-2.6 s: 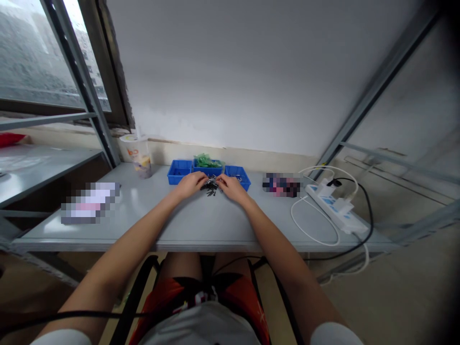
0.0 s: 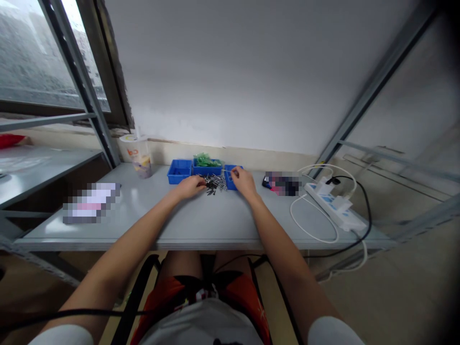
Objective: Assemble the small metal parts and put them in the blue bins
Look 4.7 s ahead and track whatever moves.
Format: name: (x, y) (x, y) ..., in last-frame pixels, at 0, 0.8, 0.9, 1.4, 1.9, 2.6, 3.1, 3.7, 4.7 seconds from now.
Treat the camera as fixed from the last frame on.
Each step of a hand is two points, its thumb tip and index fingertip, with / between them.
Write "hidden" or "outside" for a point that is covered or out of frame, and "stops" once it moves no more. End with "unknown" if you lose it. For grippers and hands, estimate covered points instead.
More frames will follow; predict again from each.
small black screws: hidden hidden hidden (205, 188) (206, 183) (206, 184) (207, 185) (205, 183) (186, 169)
left hand: (206, 187)/(206, 187) (207, 194)/(204, 196) (209, 194)/(205, 196) (205, 192)/(206, 193) (207, 186)/(207, 187) (209, 185)/(209, 187) (212, 187)/(212, 187) (208, 186)/(209, 188) (188, 171)/(188, 171)
right hand: (232, 173)/(230, 172) (238, 175)/(236, 175) (236, 174)/(234, 172) (217, 186)/(215, 186) (214, 185)/(213, 186) (215, 185)/(213, 186) (212, 189)/(211, 192) (215, 184)/(212, 184) (215, 188)/(215, 187)

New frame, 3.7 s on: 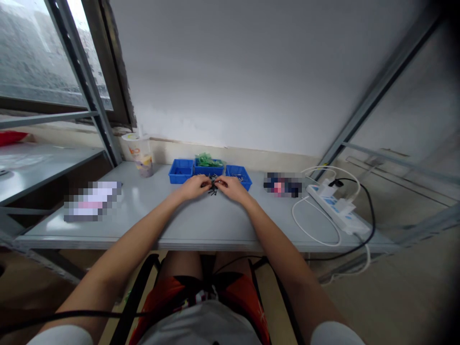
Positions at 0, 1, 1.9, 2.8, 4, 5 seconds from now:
small black screws: (207, 183) (187, 168) hidden hidden hidden hidden
left hand: (210, 186)/(211, 188) (190, 170)/(190, 171) (207, 193)/(207, 193) (210, 186)/(211, 187) stops
right hand: (216, 184)/(214, 184) (217, 188)/(216, 187) (217, 194)/(214, 194) (217, 186)/(215, 186) (217, 182)/(215, 182) (216, 187)/(214, 188)

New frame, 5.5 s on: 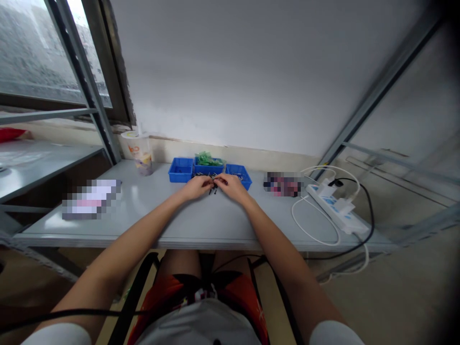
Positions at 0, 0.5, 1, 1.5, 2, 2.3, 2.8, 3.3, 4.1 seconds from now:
right hand: (216, 181)/(213, 181) (215, 183)/(214, 182) (213, 186)/(214, 187) (217, 182)/(215, 183) (216, 185)/(214, 186) (216, 182)/(215, 183) (217, 180)/(215, 181) (216, 188)/(215, 190) (218, 183)/(216, 183)

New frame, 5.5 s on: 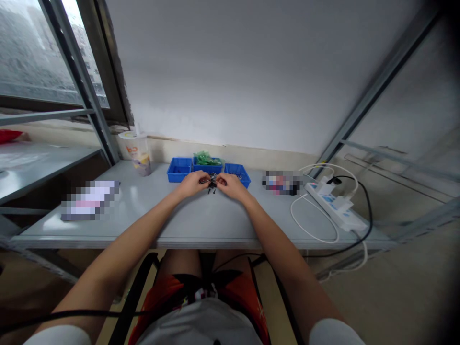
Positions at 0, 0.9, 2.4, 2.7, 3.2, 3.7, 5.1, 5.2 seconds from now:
left hand: (208, 183)/(211, 182) (180, 168)/(179, 167) (212, 179)/(213, 184) (213, 180)/(213, 184) (208, 188)/(207, 191) (210, 183)/(211, 183) stops
right hand: (217, 184)/(216, 184) (215, 193)/(211, 193) (213, 180)/(212, 181) (214, 181)/(212, 182) (214, 184)/(212, 184) (214, 185)/(214, 185) (215, 179)/(214, 180) (214, 180)/(213, 180)

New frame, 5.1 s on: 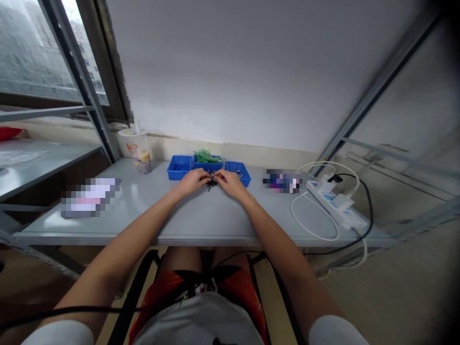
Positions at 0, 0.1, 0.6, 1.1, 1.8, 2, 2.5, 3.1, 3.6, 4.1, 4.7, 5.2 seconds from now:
small black screws: (209, 176) (209, 177) (207, 178) (207, 178) (206, 179) (196, 170) hidden hidden hidden hidden hidden hidden
left hand: (210, 179)/(211, 179) (210, 180)/(212, 181) (211, 181)/(213, 180) (212, 181)/(213, 180) (210, 182)/(211, 182) (199, 171)/(199, 171) (184, 166)/(183, 164) (208, 188)/(209, 190) (209, 183)/(210, 184) (210, 177)/(212, 177) (210, 184)/(211, 183) (210, 184)/(212, 183)
right hand: (215, 177)/(214, 178) (214, 177)/(213, 178) (213, 184)/(213, 185) (214, 183)/(214, 184) (214, 180)/(214, 181) (214, 182)/(213, 181) (209, 193)/(210, 193) (211, 187)/(209, 186) (214, 185)/(211, 186) stops

